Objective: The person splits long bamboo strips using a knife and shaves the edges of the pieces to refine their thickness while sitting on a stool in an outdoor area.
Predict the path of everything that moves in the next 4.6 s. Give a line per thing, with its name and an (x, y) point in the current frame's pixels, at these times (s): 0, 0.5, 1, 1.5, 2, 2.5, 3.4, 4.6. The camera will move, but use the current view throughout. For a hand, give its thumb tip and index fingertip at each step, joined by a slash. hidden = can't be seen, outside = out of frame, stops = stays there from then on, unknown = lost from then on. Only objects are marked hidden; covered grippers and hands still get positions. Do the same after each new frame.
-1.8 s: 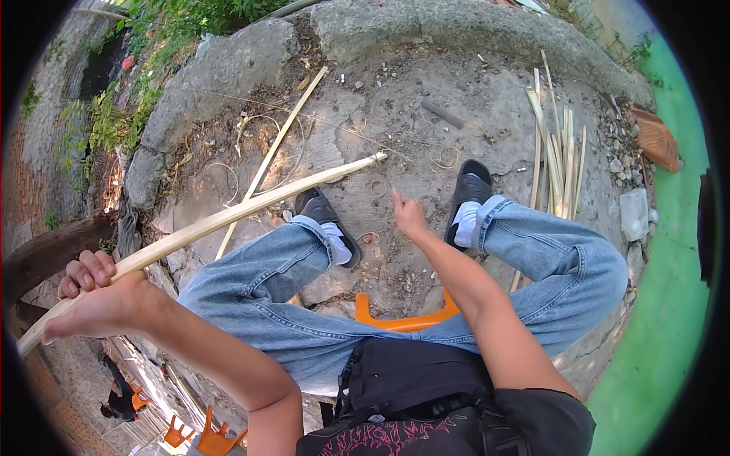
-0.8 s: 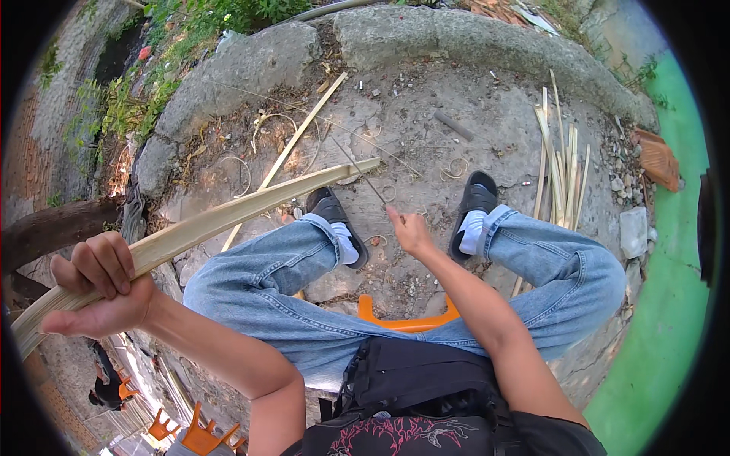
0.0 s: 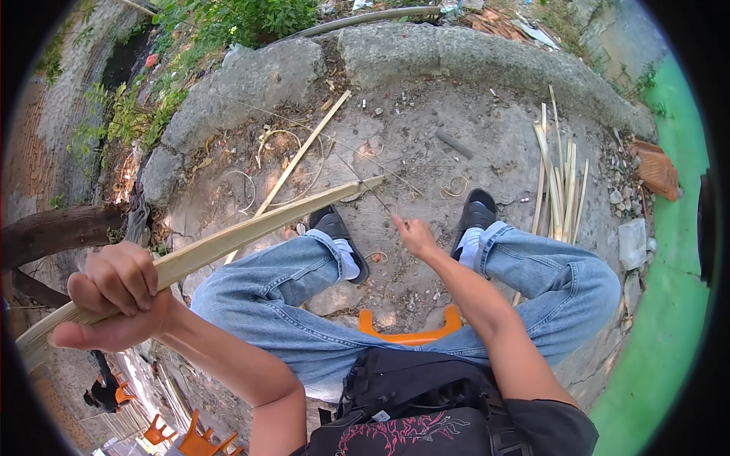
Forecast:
long pale bamboo strip: (217, 245) (235, 242) (229, 234) (199, 240) (197, 244) (206, 233) (202, 254) (227, 244)
long knife with wooden handle: (368, 188) (395, 199) (404, 203) (361, 190) (367, 190) (403, 196) (360, 189) (366, 185)
left hand: (60, 341)/(104, 305) (79, 357)/(109, 316) (63, 313)/(104, 301) (63, 268)/(100, 281) (56, 282)/(97, 291) (67, 259)/(103, 277) (66, 324)/(103, 319) (88, 337)/(103, 322)
right hand: (396, 213)/(409, 233) (402, 214)/(414, 232) (410, 207)/(421, 227) (387, 211)/(398, 231) (385, 214)/(398, 233) (412, 208)/(424, 227) (386, 208)/(402, 222) (391, 211)/(404, 228)

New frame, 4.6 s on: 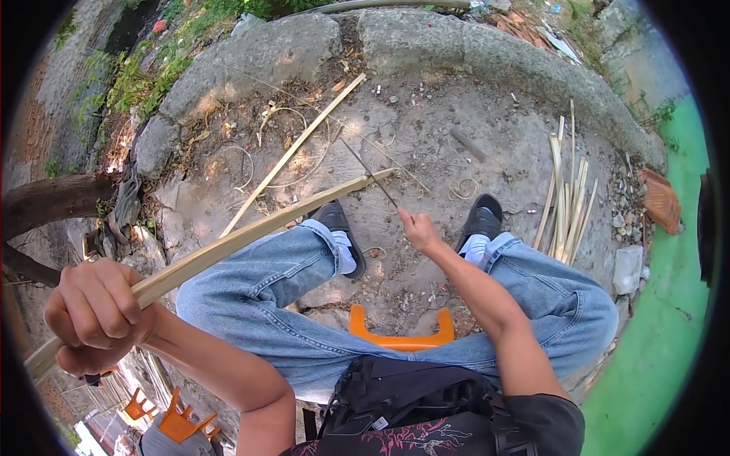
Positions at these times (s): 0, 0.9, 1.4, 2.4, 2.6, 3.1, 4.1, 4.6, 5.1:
long pale bamboo strip: (222, 247) (160, 258) (127, 297) (176, 181) (172, 181) (296, 105) (604, 146) (391, 199) (144, 250)
long knife with wooden handle: (374, 178) (398, 176) (381, 176) (407, 177) (401, 172) (464, 135) (638, 210) (606, 210) (415, 185)
left hand: (68, 362)/(82, 335) (51, 286)/(75, 294) (41, 314)/(80, 302) (47, 261)/(98, 227) (51, 281)/(81, 225) (21, 295)/(120, 191) (456, 249)/(424, 236) (357, 182)/(364, 141) (137, 207)/(179, 230)
right hand: (398, 209)/(408, 226) (409, 199)/(417, 220) (409, 221)/(414, 258) (402, 247)/(412, 242) (387, 250)/(405, 221) (404, 213)/(424, 221) (548, 160)/(554, 193) (520, 164)/(528, 196) (415, 232)/(438, 246)

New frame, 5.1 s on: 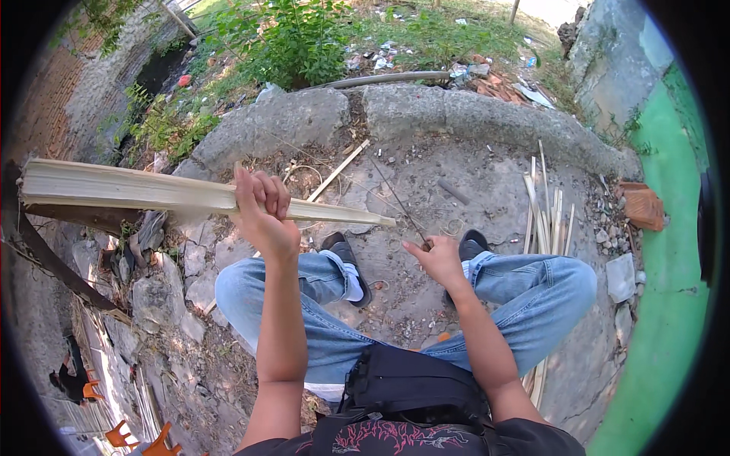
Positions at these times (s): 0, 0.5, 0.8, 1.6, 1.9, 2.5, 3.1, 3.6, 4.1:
long pale bamboo strip: (228, 199) (252, 199) (269, 208) (304, 221) (313, 222) (282, 206) (388, 168) (410, 212) (364, 244)
long knife with wooden handle: (403, 207) (393, 221) (379, 228) (378, 228) (382, 231) (412, 189) (439, 166) (445, 172) (375, 162)
left hand: (237, 168)/(256, 193) (206, 162)/(231, 190) (206, 168)/(233, 208) (230, 202)/(242, 234) (242, 205)/(244, 230) (139, 119)/(159, 130) (402, 262)/(388, 254) (365, 272)/(377, 278) (205, 296)/(266, 262)
right hand: (406, 242)/(425, 255) (409, 241)/(415, 271) (396, 254)/(401, 282) (399, 252)/(410, 282) (402, 251)/(409, 280) (395, 260)/(414, 247) (394, 210)/(414, 210) (421, 228)/(424, 220) (396, 225)/(406, 227)

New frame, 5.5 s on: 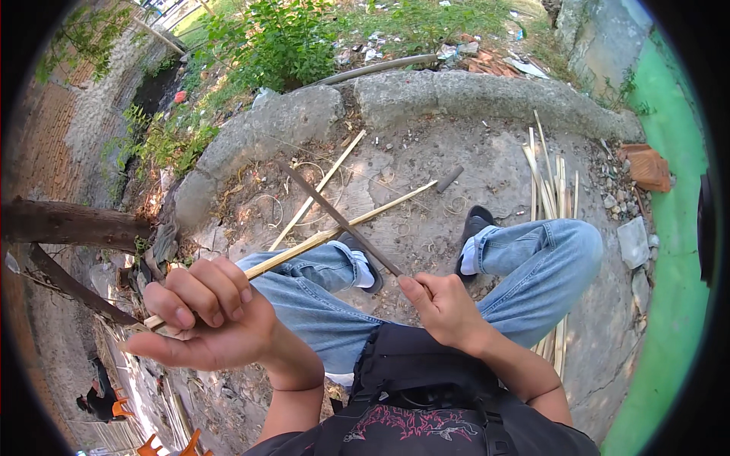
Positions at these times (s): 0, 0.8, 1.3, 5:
long knife with wooden handle: (348, 228) (399, 211) (366, 220) (390, 224)
left hand: (129, 341)/(185, 319) (124, 310)/(169, 309) (121, 315)/(162, 317) unknown
right hand: (405, 272)/(419, 291) (414, 245)/(424, 269) (403, 252)/(413, 277) (403, 239)/(412, 256)

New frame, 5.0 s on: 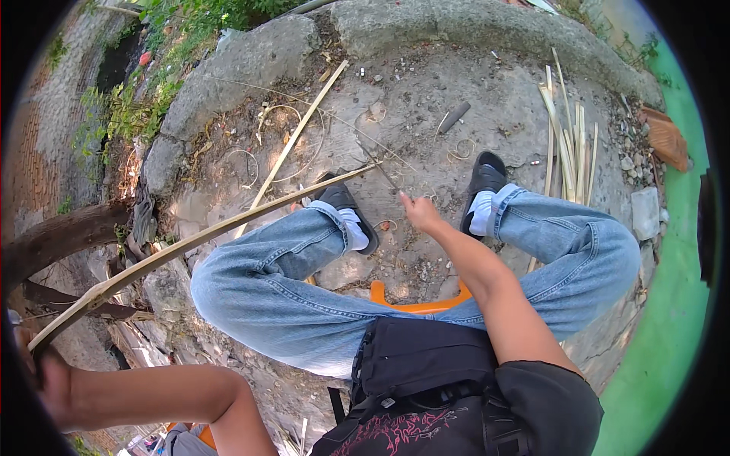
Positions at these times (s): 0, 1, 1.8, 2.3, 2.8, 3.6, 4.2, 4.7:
long pale bamboo strip: hidden (187, 264) hidden hidden hidden (171, 262) (207, 255) (218, 244)
long knife with wooden handle: (382, 171) (401, 165) (335, 188) (349, 182) (347, 177) (337, 182) (355, 180) (360, 176)
right hand: (400, 190)/(411, 207) (411, 178)/(436, 191) (374, 215)/(394, 241) (381, 207)/(397, 236) (376, 203)/(396, 230) (369, 206)/(392, 232) (378, 203)/(397, 233) (378, 198)/(395, 227)

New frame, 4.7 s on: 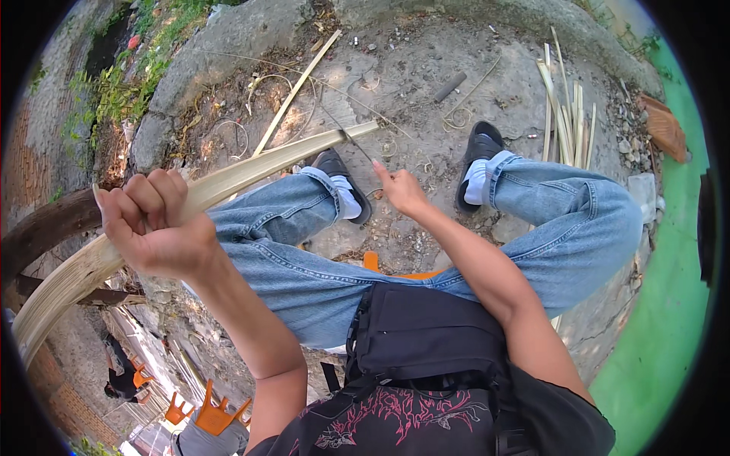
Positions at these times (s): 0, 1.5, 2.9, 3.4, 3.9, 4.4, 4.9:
long pale bamboo strip: (200, 194) (196, 173) (196, 122) (174, 162) (183, 147) (192, 140) (199, 134)
long knife with wooden handle: (352, 140) (333, 111) (369, 115) (372, 115) (363, 126) (359, 126) (351, 101)
left hand: (97, 189)/(134, 228) (104, 154)/(137, 193) (125, 69)/(155, 119) (101, 136)/(129, 167) (103, 129)/(131, 156) (111, 117)/(135, 147) (108, 107)/(135, 139)
right hand: (371, 161)/(389, 193) (365, 140)/(386, 178) (384, 145)/(398, 180) (395, 145)/(406, 180) (386, 155)/(396, 191) (385, 152)/(399, 188) (381, 144)/(397, 180)

